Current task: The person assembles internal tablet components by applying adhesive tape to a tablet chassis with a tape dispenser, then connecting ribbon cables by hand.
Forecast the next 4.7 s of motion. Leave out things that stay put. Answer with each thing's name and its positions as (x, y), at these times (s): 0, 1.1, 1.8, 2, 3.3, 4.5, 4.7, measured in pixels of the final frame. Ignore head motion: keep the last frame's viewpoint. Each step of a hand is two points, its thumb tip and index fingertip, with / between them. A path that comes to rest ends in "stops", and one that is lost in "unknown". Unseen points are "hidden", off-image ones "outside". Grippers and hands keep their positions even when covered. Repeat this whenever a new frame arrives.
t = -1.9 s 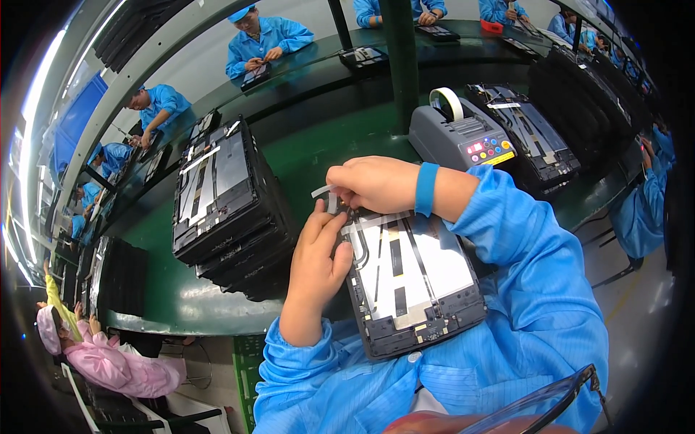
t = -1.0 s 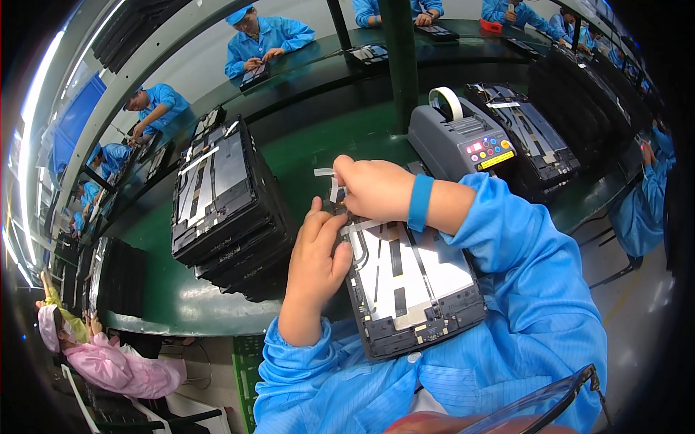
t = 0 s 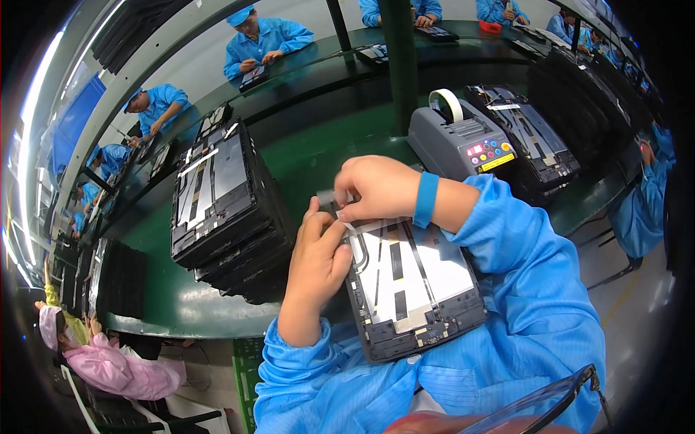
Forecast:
open tablet chassis: (406, 266) (408, 268) (408, 266) (407, 265) (402, 262) (392, 274) (392, 274)
short grey tape strip: (346, 222) (354, 217) (359, 209) (361, 206) hidden hidden hidden
short grey tape strip: (326, 195) (343, 187) (350, 184) (353, 183) (444, 204) (401, 186) (401, 201)
left hand: (343, 247)/(349, 220) (344, 247)/(349, 219) (346, 247)/(350, 218) (347, 246)/(349, 219) (409, 212)/(412, 195) (390, 216)/(394, 199) (382, 209)/(392, 199)
right hand: (345, 211)/(348, 199) (358, 200)/(361, 191) (374, 223)/(353, 209) (378, 207)/(371, 198) (435, 245)/(440, 216) (410, 182)/(410, 176) (404, 194)/(407, 193)

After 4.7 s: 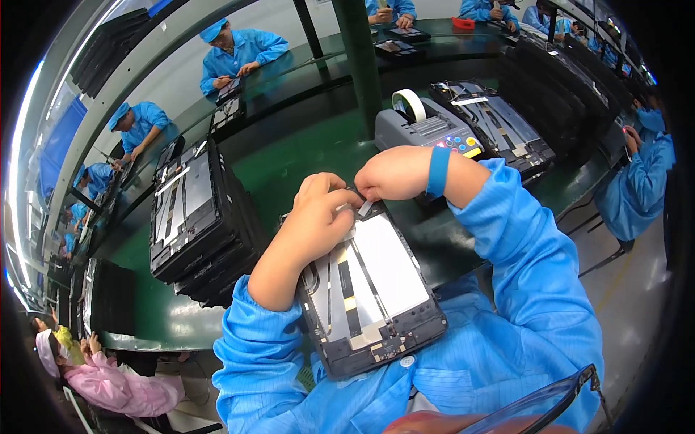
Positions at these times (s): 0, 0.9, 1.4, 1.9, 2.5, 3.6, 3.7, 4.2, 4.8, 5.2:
open tablet chassis: (359, 279) (361, 278) (359, 275) (271, 244) (172, 192) (174, 204) (172, 208) (173, 207) (170, 198) (170, 198)
stack of black tablet chassis: (207, 230) (207, 230) (207, 230) (207, 230) (207, 230) (207, 253) (206, 256) (208, 256) (204, 234) (204, 234)
short grey tape strip: (366, 206) (367, 209) (370, 203) (273, 122) hidden hidden hidden hidden hidden hidden
left hand: (346, 215)/(356, 205) (360, 213)/(356, 204) (325, 302)/(286, 254) (204, 392)/(184, 265) (111, 242)/(141, 208) (194, 286)/(172, 262) (194, 286)/(172, 266) (185, 294)/(173, 267) (186, 307)/(168, 298) (305, 318)/(301, 280)
right hand: (368, 199)/(372, 198) (372, 203)/(376, 197) (407, 251)/(403, 217) (339, 255)/(336, 164) (184, 177)/(216, 147) (240, 257)/(236, 190) (239, 258)/(235, 191) (235, 254)/(237, 193) (276, 252)/(262, 196) (476, 188)/(472, 182)

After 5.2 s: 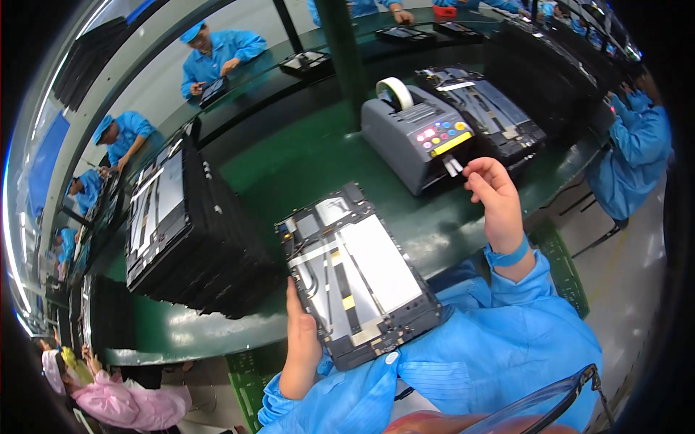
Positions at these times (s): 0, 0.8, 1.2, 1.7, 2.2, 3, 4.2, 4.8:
open tablet chassis: (354, 273) (370, 257) (360, 260) (366, 268) stops
short grey tape strip: (456, 165) (407, 231) (371, 274) (320, 214) (284, 218) (299, 225) (319, 228) (318, 222)
short grey tape strip: (450, 168) hidden hidden (309, 191) (280, 202) hidden (308, 204) (308, 176)
left hand: (304, 318)/(297, 280) (368, 326)/(351, 298) (358, 312)/(350, 309) (313, 260)/(308, 247) (316, 258)/(309, 241) (318, 259)/(312, 233) stops
right hand: (467, 174)/(462, 168) (408, 286)/(407, 283) (382, 301)/(378, 287) (329, 228)/(316, 209) (309, 217)/(294, 207) (314, 232)/(312, 225) (314, 214)/(320, 212) (320, 209)/(326, 194)

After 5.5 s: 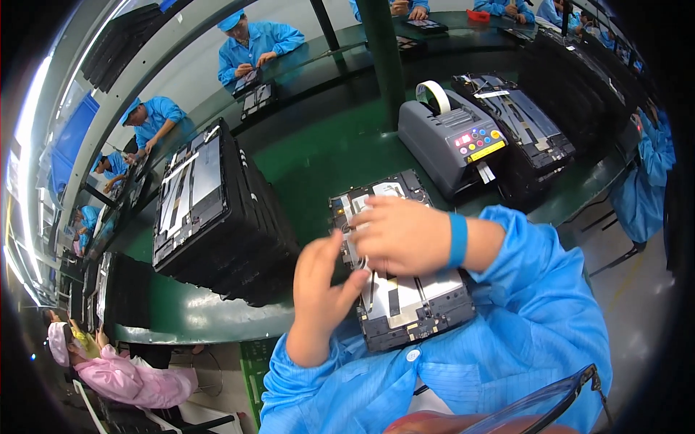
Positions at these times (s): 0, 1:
left hand: (364, 269)/(346, 239) (407, 217)/(415, 195)
right hand: (375, 264)/(364, 250) (433, 262)/(431, 206)

